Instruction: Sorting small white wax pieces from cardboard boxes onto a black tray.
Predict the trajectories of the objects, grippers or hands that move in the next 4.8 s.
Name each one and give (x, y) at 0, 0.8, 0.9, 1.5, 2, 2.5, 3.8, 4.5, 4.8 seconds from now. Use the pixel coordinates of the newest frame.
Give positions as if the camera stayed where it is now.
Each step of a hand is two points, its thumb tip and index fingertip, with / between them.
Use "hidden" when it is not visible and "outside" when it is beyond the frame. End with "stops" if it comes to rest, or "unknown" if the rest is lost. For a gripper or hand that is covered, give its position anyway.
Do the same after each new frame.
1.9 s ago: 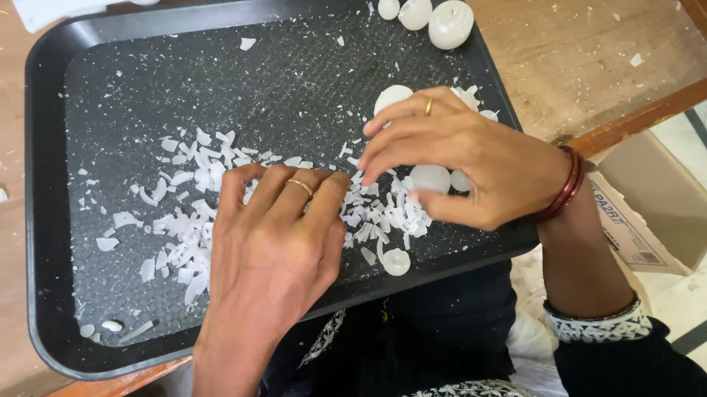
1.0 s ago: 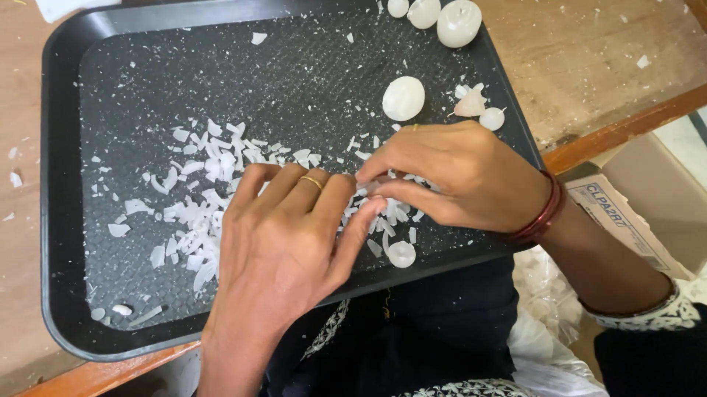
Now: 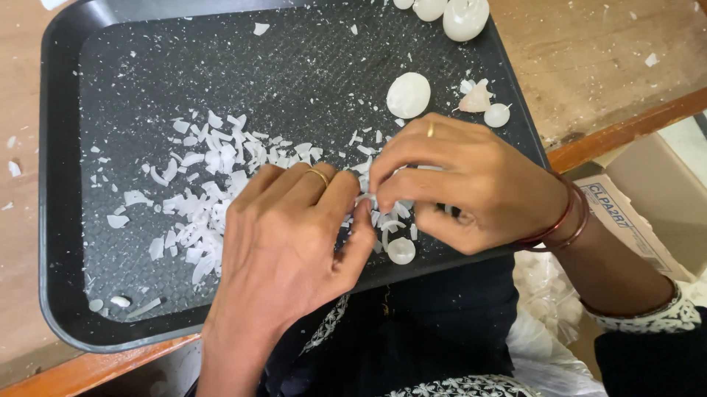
small white wax flake: (370, 200) (377, 205) (380, 197) (370, 190) (383, 205) hidden hidden hidden hidden
small white wax flake: hidden hidden hidden hidden hidden hidden (356, 84) (357, 121) (363, 129)
left hand: (359, 207)/(343, 203) (385, 216)/(357, 203) (372, 213)/(358, 201) (384, 217)/(351, 202) (366, 213)/(362, 204) (295, 176)/(307, 145) (356, 94)/(347, 80) (349, 142)/(351, 123) (352, 141)/(353, 123)
right hand: (415, 200)/(391, 199) (387, 203)/(388, 188) (389, 205)/(396, 187) (386, 191)/(380, 181) (394, 200)/(391, 187) (378, 243)/(344, 202) (366, 81)/(372, 69) (380, 107)/(373, 104) (380, 116)/(376, 108)

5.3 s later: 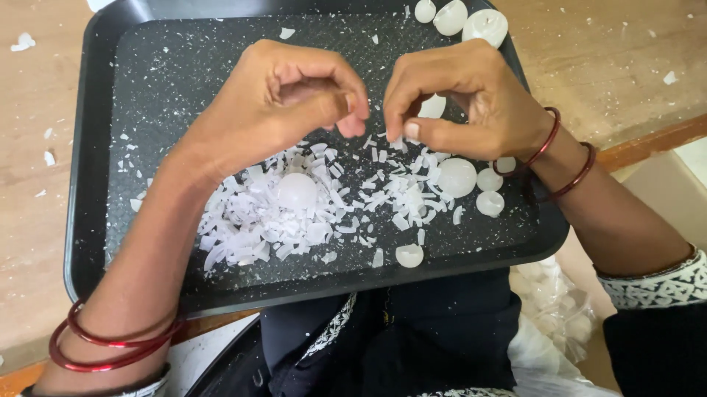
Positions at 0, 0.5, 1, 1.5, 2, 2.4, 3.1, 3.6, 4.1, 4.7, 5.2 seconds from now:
small white wax flake: hidden hidden hidden hidden hidden hidden hidden hidden (293, 239) (324, 127) (361, 139)
left hand: (343, 104)/(362, 114) (238, 231)/(221, 177) (317, 256)/(271, 181) (321, 249)/(294, 189) (336, 199)/(330, 158) (378, 130)/(372, 110) (345, 132)/(350, 124) (292, 120)/(279, 130) (287, 252)/(282, 217) (303, 132)/(321, 105) (364, 155)/(360, 117)
right hand: (411, 125)/(398, 131) (396, 134)/(378, 152) (435, 140)/(410, 150) (450, 216)/(420, 169) (421, 178)/(403, 164) (395, 113)/(382, 113) (397, 130)/(381, 120) (390, 159)/(379, 144) (387, 143)/(378, 128) (377, 128)/(366, 113) (370, 154)/(370, 136)

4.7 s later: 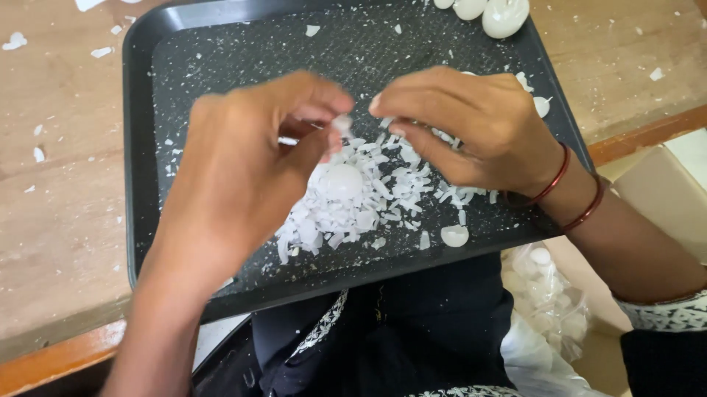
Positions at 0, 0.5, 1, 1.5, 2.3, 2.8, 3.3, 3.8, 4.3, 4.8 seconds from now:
small white wax flake: (342, 125) (378, 139) (373, 139) (380, 135) (371, 138) (371, 139) (380, 144) hidden hidden hidden
pinkish triangular wax piece: (527, 97) (527, 97) (527, 97) (527, 97) (527, 97) (527, 97) (527, 97) (527, 97) (527, 97) (494, 115)
left hand: (321, 128)/(341, 102) (380, 155)/(379, 116) (369, 136)/(365, 124) (376, 140)/(371, 138) (379, 147)/(365, 144) (365, 137)/(367, 141) (349, 157)/(364, 148) (348, 178)/(345, 161) (325, 206)/(331, 154) (322, 173)/(330, 155)
right hand: (394, 129)/(385, 113) (386, 154)/(387, 137) (382, 150)/(385, 128) (385, 132)/(391, 120) (379, 138)/(385, 112) (380, 140)/(382, 122) (391, 138)/(385, 129) (388, 194)/(386, 158) (394, 187)/(390, 167) (405, 162)/(400, 154)

